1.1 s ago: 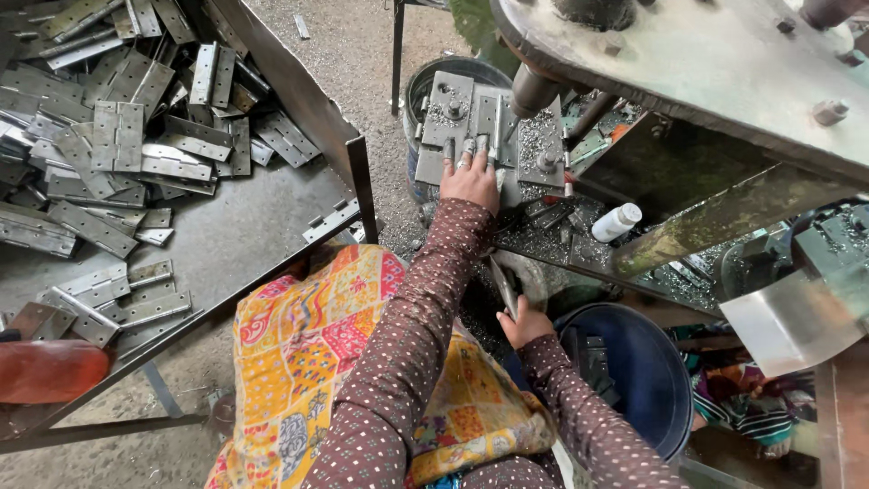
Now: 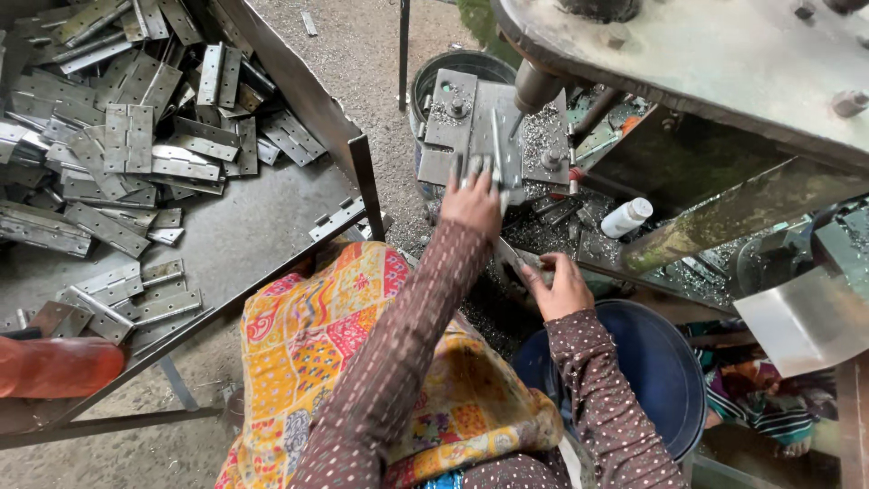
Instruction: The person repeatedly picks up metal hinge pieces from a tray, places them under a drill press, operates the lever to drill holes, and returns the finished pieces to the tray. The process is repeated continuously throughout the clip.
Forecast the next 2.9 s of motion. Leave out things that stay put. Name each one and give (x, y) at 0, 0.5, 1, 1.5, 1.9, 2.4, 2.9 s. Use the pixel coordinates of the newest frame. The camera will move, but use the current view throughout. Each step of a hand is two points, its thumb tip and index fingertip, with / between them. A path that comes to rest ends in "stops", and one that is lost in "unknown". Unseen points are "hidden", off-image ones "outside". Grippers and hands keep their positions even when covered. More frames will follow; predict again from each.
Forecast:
steel hinge: (494, 144) (503, 165) (485, 171) (497, 156) (498, 139) (503, 131) (502, 128)
metal drill press lever: (517, 266) (532, 281) (532, 281) (510, 285) (524, 270) (527, 265) (520, 279)
left hand: (493, 209)/(493, 192) (526, 184)/(521, 181) (495, 202)/(475, 186) (494, 187)/(488, 170) (494, 177)/(491, 162) stops
right hand: (527, 269)/(547, 262) (547, 263)/(565, 253) (542, 265)/(555, 260) (500, 310)/(526, 290) (515, 296)/(540, 274) (520, 294)/(547, 281) (513, 305)/(539, 291)

